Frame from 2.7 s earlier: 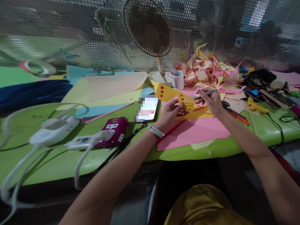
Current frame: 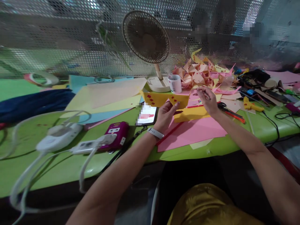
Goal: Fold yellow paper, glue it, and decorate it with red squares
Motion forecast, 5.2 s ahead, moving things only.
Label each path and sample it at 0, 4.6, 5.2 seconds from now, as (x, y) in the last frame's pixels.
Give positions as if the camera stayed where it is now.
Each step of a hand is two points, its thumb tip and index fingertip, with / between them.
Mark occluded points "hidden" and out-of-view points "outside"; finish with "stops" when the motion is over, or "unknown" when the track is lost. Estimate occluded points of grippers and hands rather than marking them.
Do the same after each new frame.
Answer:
folded yellow paper with red squares: (165, 99) (180, 101) (182, 98)
slim metal craft tool: (199, 91) (199, 98) (202, 95)
left hand: (181, 103)/(180, 103) (166, 94)/(166, 103) (164, 94)/(168, 99)
right hand: (196, 91)/(196, 91) (191, 100)/(194, 97) (193, 97)/(196, 94)

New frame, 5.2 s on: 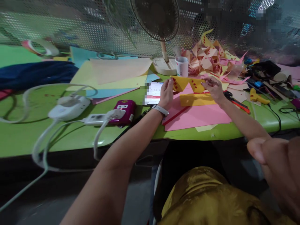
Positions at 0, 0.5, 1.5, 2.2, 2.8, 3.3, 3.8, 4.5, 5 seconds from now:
folded yellow paper with red squares: (188, 83) (192, 80) (214, 32) (207, 50) stops
slim metal craft tool: (209, 82) (212, 80) (229, 41) (237, 66) (218, 87) (221, 91) stops
left hand: (171, 76)/(174, 82) (170, 77)/(171, 78) (174, 82)/(174, 81) (175, 83)/(176, 82) (193, 112)/(194, 100) (194, 109)/(194, 99) (193, 106)/(193, 99) (190, 106)/(190, 99) (187, 107)/(189, 103)
right hand: (200, 83)/(203, 81) (202, 80)/(206, 80) (223, 35)/(224, 37) (231, 63)/(224, 64) (217, 90)/(212, 88) (224, 93)/(218, 89) (218, 94)/(216, 92) (234, 75)/(230, 74) (244, 87)/(243, 86)

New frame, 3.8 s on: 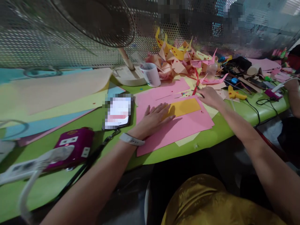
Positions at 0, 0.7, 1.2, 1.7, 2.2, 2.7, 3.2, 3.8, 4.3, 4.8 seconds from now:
left hand: (172, 116)/(171, 106) (169, 116)/(168, 107) (166, 118)/(169, 111) (174, 124)/(175, 109) (184, 136)/(186, 118) (176, 125)/(173, 108) (174, 119)/(173, 110) (167, 117)/(171, 112) (168, 115)/(172, 114) (166, 117)/(170, 116)
right hand: (198, 97)/(196, 94) (210, 75)/(205, 74) (223, 86)/(221, 84) (206, 86)/(204, 86) (189, 92)/(189, 92) (187, 116)/(183, 109) (189, 110)/(185, 109) (186, 111)/(185, 112) (183, 113)/(185, 115) (183, 114)/(184, 116)

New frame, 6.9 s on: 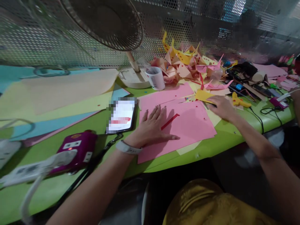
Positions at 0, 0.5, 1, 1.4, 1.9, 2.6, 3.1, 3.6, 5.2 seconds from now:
thin red paper strip: (168, 123) (168, 128) (182, 126) (187, 123) (196, 114) (205, 102) (203, 100) stops
left hand: (177, 135)/(170, 109) (173, 138)/(165, 110) (175, 139)/(164, 111) (175, 139)/(164, 111) (175, 140)/(164, 111) (175, 140)/(165, 112) (176, 141)/(167, 112) (164, 122)/(170, 120) unknown
right hand: (205, 106)/(203, 102) (172, 139)/(168, 122) (182, 142)/(180, 121) (187, 140)/(184, 119) (193, 128)/(192, 109) (195, 110)/(200, 100) (198, 147)/(189, 126) (196, 129)/(193, 128) (183, 111)/(181, 103)

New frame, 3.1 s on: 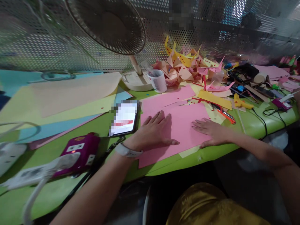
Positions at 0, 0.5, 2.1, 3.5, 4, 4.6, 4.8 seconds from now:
left hand: (178, 143)/(169, 115) (166, 125)/(172, 122) unknown
right hand: (200, 149)/(191, 128) (198, 131)/(195, 131) (185, 113)/(183, 105) (187, 139)/(180, 123) (185, 141)/(180, 123) (184, 141)/(179, 126) (184, 142)/(179, 126)

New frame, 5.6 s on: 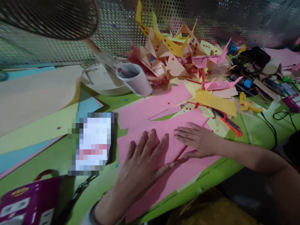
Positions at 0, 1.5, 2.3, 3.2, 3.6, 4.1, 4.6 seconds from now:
large pink paper sheet: (170, 156) (171, 155) (176, 148) (176, 146) (174, 151) stops
left hand: (171, 162)/(166, 135) (179, 176)/(177, 140) (173, 154)/(178, 134) (168, 141)/(175, 132) (169, 142)/(173, 132) (170, 145)/(174, 132) (169, 142)/(174, 132)
right hand: (181, 160)/(173, 138) (181, 158)/(173, 136) (193, 139)/(190, 114) (184, 133)/(183, 116) (162, 199)/(164, 151) (162, 216)/(156, 167) (199, 138)/(201, 116)

